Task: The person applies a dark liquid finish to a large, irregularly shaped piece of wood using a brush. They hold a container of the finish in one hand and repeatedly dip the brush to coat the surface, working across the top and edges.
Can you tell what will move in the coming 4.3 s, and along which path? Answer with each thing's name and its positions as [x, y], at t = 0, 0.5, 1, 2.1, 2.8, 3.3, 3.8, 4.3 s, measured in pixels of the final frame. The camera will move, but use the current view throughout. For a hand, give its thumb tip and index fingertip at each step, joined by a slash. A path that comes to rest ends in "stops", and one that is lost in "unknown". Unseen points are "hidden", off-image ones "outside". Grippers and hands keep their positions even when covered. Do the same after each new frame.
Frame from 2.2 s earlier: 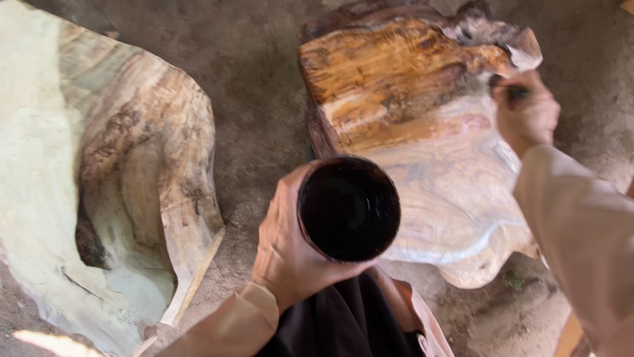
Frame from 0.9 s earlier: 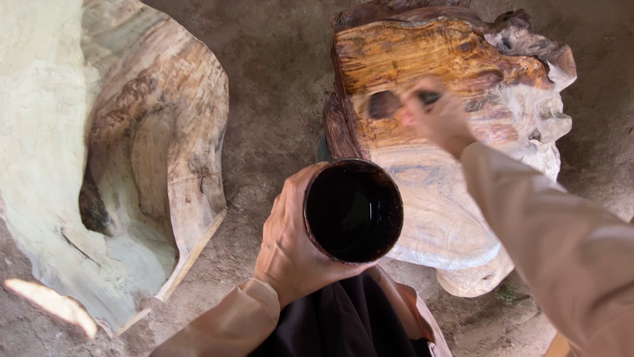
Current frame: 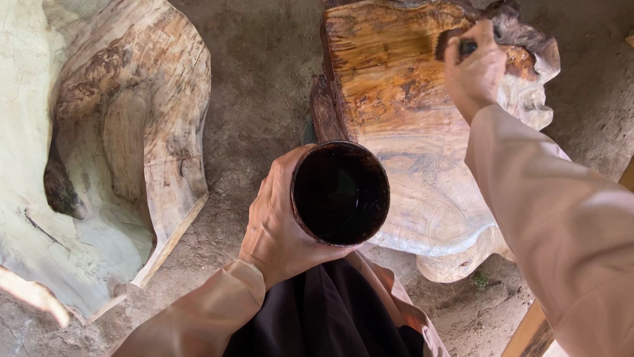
round can of dark finish: [340, 193] [339, 197] [339, 211] [274, 215] [313, 222] [408, 244] [543, 242] [615, 239]
dark-handled paintbrush: [457, 46] [398, 72] [369, 89] [336, 114] [372, 156] [554, 142] [564, 120] [633, 107]
left hand: [360, 240]/[312, 147] [357, 245]/[311, 152] [352, 259]/[311, 167] [300, 253]/[234, 177] [329, 267]/[281, 181] [415, 287]/[393, 202] [543, 287]/[527, 198] [611, 281]/[604, 196]
right hand: [453, 36]/[461, 34] [407, 69]/[411, 69] [374, 88]/[377, 94] [329, 112]/[328, 114] [375, 157]/[376, 159] [559, 136]/[561, 144] [578, 115]/[569, 114] outside

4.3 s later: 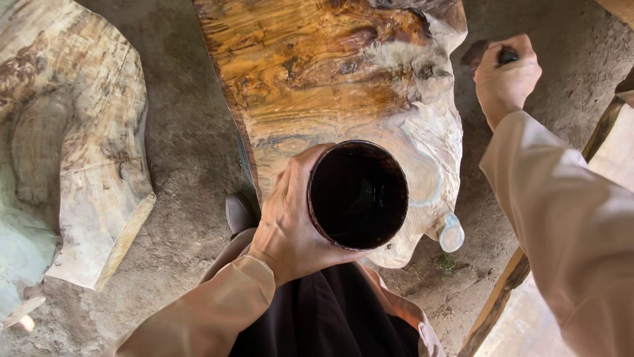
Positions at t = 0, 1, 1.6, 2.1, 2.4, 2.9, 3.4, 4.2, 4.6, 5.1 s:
round can of dark finish: [358, 195] [372, 190] [363, 186] [364, 183] [368, 177] [371, 171] [332, 178] [259, 175] [235, 172] [237, 173]
dark-handled paintbrush: [489, 55] [351, 90] [486, 5] [473, 16] [476, 4] [478, 13] [411, 53] [344, 143] [440, 159] [265, 204]
left hand: [370, 245]/[327, 146] [382, 238]/[344, 143] [377, 236]/[332, 143] [378, 232]/[329, 141] [383, 223]/[336, 134] [392, 217]/[338, 127] [351, 228]/[298, 131] [273, 228]/[228, 119] [245, 224]/[206, 120] [250, 222]/[208, 123]
right hand: [495, 41]/[491, 48] [365, 89]/[367, 92] outside outside/[491, 0] outside outside [414, 52]/[428, 50] [344, 146]/[342, 148] [466, 156]/[458, 163] [273, 200]/[274, 209]

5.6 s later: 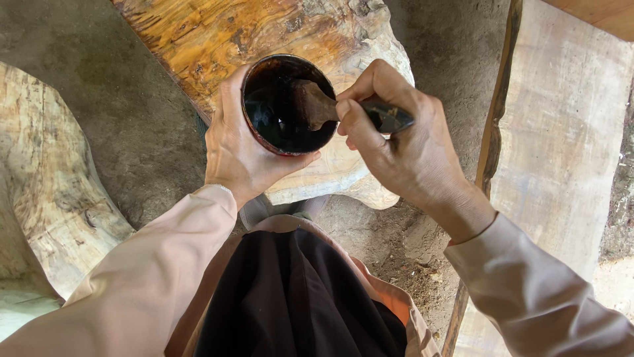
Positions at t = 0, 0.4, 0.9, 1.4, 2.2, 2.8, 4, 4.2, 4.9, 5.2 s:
round can of dark finish: [288, 105] [286, 96] [270, 58] [298, 75] [305, 75] [312, 71] [345, 66] [351, 60] stops
dark-handled paintbrush: [340, 109] [368, 101] [421, 24] outside outside outside outside outside outside outside
left hand: [315, 152]/[251, 66] [315, 142]/[252, 56] [309, 98]/[230, 23] [334, 121]/[260, 43] [339, 118]/[263, 42] [347, 112]/[269, 36] [371, 109]/[310, 31] [377, 105]/[318, 26] [378, 94]/[320, 18] [377, 97]/[320, 21]
right hand: [351, 105]/[353, 115] [388, 88]/[388, 102] [460, 16]/[450, 29] outside outside outside outside outside outside outside

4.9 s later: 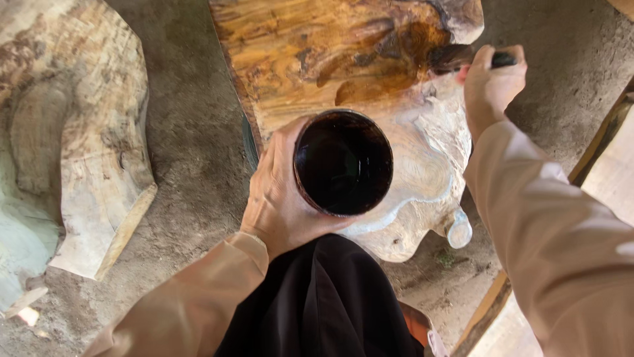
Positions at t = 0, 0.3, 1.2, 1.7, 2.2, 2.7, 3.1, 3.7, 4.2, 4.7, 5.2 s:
round can of dark finish: [343, 163] [344, 164] [383, 157] [379, 151] [382, 152] [381, 157] [382, 160] [330, 190] [230, 218] [135, 252] [105, 267]
dark-handled paintbrush: [471, 60] [487, 49] [518, 24] [506, 21] [500, 6] [514, 21] [483, 31] [321, 110] [300, 78] [331, 48] [315, 63]
left hand: [358, 211]/[315, 118] [358, 212]/[317, 118] [397, 207]/[353, 111] [392, 198]/[349, 110] [396, 199]/[353, 112] [397, 201]/[352, 117] [399, 203]/[352, 120] [352, 231]/[294, 152] [260, 261]/[185, 180] [173, 288]/[84, 214] [148, 307]/[50, 233]
right hand: [494, 52]/[496, 56] [521, 35]/[531, 36] [546, 4]/[556, 13] outside outside [537, 7]/[541, 12] [497, 24]/[501, 28] [329, 109]/[331, 115] [295, 77]/[301, 76] [327, 39]/[337, 36] [316, 47]/[327, 39]

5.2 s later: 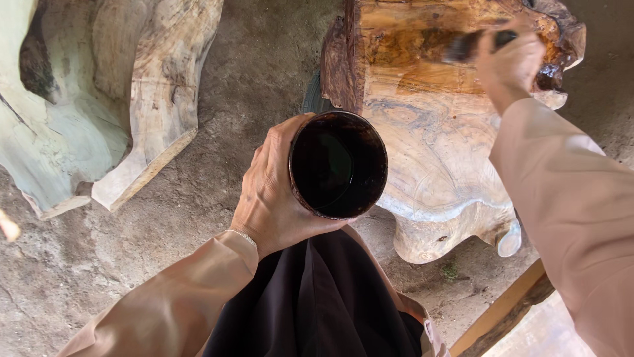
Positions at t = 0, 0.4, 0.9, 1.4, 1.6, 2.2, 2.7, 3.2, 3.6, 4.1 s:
round can of dark finish: [338, 166] [331, 180] [317, 182] [313, 187] [308, 190] [307, 196] [359, 211] [449, 232] [527, 246] [578, 251]
dark-handled paintbrush: [478, 45] [385, 67] [424, 87] [431, 11] [384, 41] [408, 110] [551, 127] [448, 119] [609, 114] [596, 127]
left hand: [354, 216]/[308, 117] [343, 226]/[301, 130] [335, 229]/[285, 133] [331, 232]/[280, 138] [325, 236]/[276, 142] [319, 242]/[277, 146] [363, 256]/[339, 160] [449, 277]/[435, 188] [518, 288]/[521, 201] [562, 292]/[580, 206]
right hand: [488, 29]/[505, 25] [386, 68]/[390, 69] [425, 83]/[435, 80] outside/[431, 8] [391, 30]/[396, 35] [409, 104]/[419, 106] [556, 121]/[570, 120] [458, 115]/[459, 119] [620, 108]/[623, 110] [600, 129]/[602, 130]

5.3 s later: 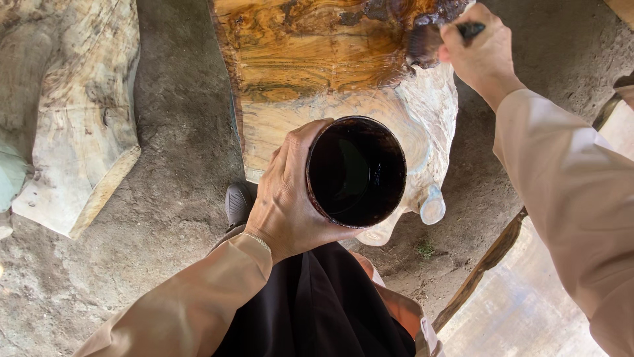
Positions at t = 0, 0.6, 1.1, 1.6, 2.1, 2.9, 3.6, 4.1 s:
round can of dark finish: [356, 172] [357, 179] [354, 170] [347, 126] [365, 102] [290, 150] [300, 181] [315, 171]
dark-handled paintbrush: [445, 39] [435, 32] [444, 56] [521, 48] [416, 120] [358, 97] [336, 98] [448, 61]
left hand: [365, 220]/[327, 120] [370, 226]/[331, 128] [362, 218]/[327, 124] [356, 172]/[323, 87] [374, 150]/[337, 60] [314, 192]/[259, 118] [319, 224]/[272, 145] [329, 214]/[285, 134]
right hand: [448, 32]/[454, 32] [441, 25]/[445, 29] [440, 47]/[449, 47] [569, 31]/[547, 53] [416, 109]/[421, 120] [369, 89]/[375, 95] [342, 94]/[348, 96] [453, 53]/[457, 57]

